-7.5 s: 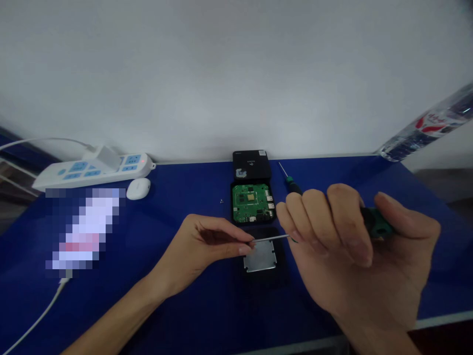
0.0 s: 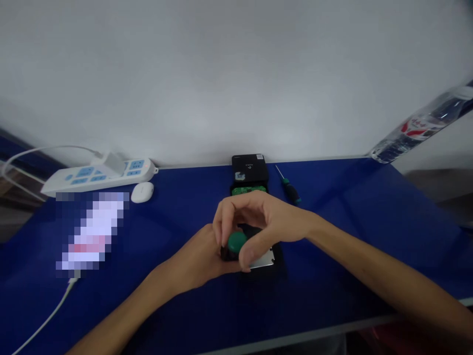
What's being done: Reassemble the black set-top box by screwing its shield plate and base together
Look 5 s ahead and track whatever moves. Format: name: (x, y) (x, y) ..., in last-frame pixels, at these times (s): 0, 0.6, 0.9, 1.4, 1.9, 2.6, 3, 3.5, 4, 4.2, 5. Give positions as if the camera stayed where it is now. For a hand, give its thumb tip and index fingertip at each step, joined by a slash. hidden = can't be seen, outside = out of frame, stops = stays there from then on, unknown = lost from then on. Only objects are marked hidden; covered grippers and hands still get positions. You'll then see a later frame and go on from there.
green and black screwdriver: (236, 244) (316, 195) (313, 192) (312, 189) (304, 190) stops
right hand: (236, 273)/(231, 243) (318, 195)/(332, 195) (313, 194)/(323, 193) (308, 188)/(312, 186) (302, 190)/(306, 190) (314, 193)/(318, 189) stops

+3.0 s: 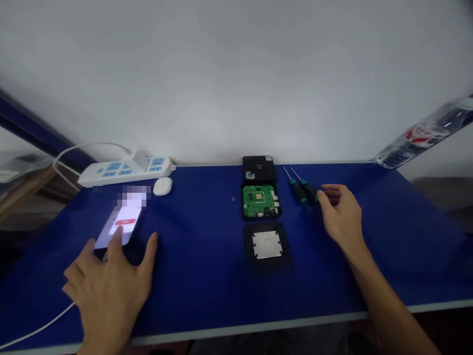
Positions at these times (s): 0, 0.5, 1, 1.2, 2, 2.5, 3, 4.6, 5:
left hand: (154, 235)/(120, 229) (137, 229)/(102, 224) (136, 233)/(99, 230) (135, 242)/(107, 236) (130, 251)/(102, 247) (133, 249)/(103, 247) (137, 247)/(107, 244) (121, 256)/(98, 251) (138, 236)/(115, 229)

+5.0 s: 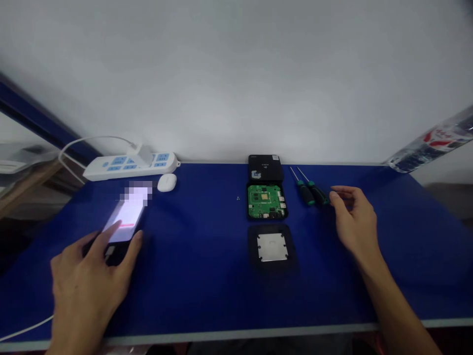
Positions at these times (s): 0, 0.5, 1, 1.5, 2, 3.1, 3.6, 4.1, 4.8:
black base cover with metal shield plate: (272, 247) (272, 247) (272, 247) (272, 247) (271, 246) (260, 226) (263, 234) (321, 238) (268, 211)
black set-top box body with green circuit board: (267, 201) (267, 201) (267, 201) (267, 201) (267, 201) (267, 201) (267, 201) (267, 201) (265, 217)
left hand: (140, 232)/(118, 223) (135, 223)/(111, 213) unknown
right hand: (333, 193)/(333, 190) (333, 193)/(333, 190) (333, 193)/(333, 189) (323, 195)/(323, 192) (323, 194)/(321, 191) (268, 261)/(265, 217) (256, 263)/(262, 210) (345, 240)/(303, 222) (264, 232)/(262, 197)

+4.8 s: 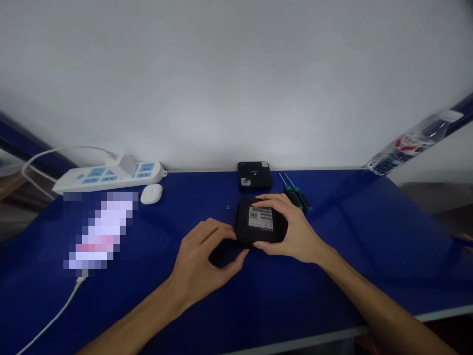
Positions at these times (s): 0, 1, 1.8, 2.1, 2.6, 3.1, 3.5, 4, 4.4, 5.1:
black base cover with metal shield plate: (260, 220) (254, 228) (249, 237) (251, 238) (252, 243) (255, 243) (252, 215) (251, 213) (253, 232) (245, 237)
black set-top box body with green circuit board: (256, 229) (256, 243) (252, 219) (255, 217) (257, 220) (260, 218) (255, 231) (254, 231) (258, 246) (252, 255)
left hand: (242, 247)/(239, 240) (228, 222)/(228, 222) (238, 225)/(240, 216) (239, 225)/(240, 219) (239, 229)/(239, 228) (241, 231)/(245, 223) (244, 229)/(246, 223) (242, 227)/(245, 221) (238, 229)/(241, 234) (235, 222)/(238, 208)
right hand: (256, 243)/(253, 208) (250, 255)/(245, 215) (255, 237)/(257, 202) (260, 223)/(259, 222) (261, 227)/(265, 229) (265, 221)/(268, 231) (264, 218)/(256, 215) (261, 225)/(252, 217) (262, 231)/(256, 224) (261, 233)/(263, 214)

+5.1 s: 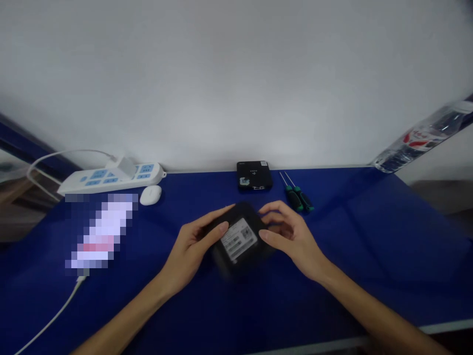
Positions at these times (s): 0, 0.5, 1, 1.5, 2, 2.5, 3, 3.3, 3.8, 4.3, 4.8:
black base cover with metal shield plate: (240, 240) (244, 258) (252, 250) stops
black set-top box body with green circuit board: (244, 258) (242, 278) (253, 274) stops
small silver screws: (226, 207) (226, 207) (229, 207) (233, 207) (237, 208) (246, 216) (251, 213) (254, 209) (263, 232) (266, 238) (247, 217)
left hand: (231, 224)/(235, 209) (240, 234)/(236, 216) (230, 204)/(219, 210) (223, 206)/(228, 212) (239, 202)/(231, 216) (250, 213)/(243, 227) (254, 216)/(248, 230) (248, 209)/(243, 220) (240, 211)/(238, 215) (244, 213)/(241, 218) (248, 220)/(248, 223)
right hand: (257, 235)/(259, 215) (249, 292)/(230, 227) (255, 288)/(239, 226) (254, 285)/(239, 226) (247, 211)/(241, 204) (246, 217)/(249, 216) (249, 212)/(251, 216) (256, 204)/(256, 209) (265, 232)/(267, 237) (268, 237)/(270, 244) (254, 223)/(250, 218)

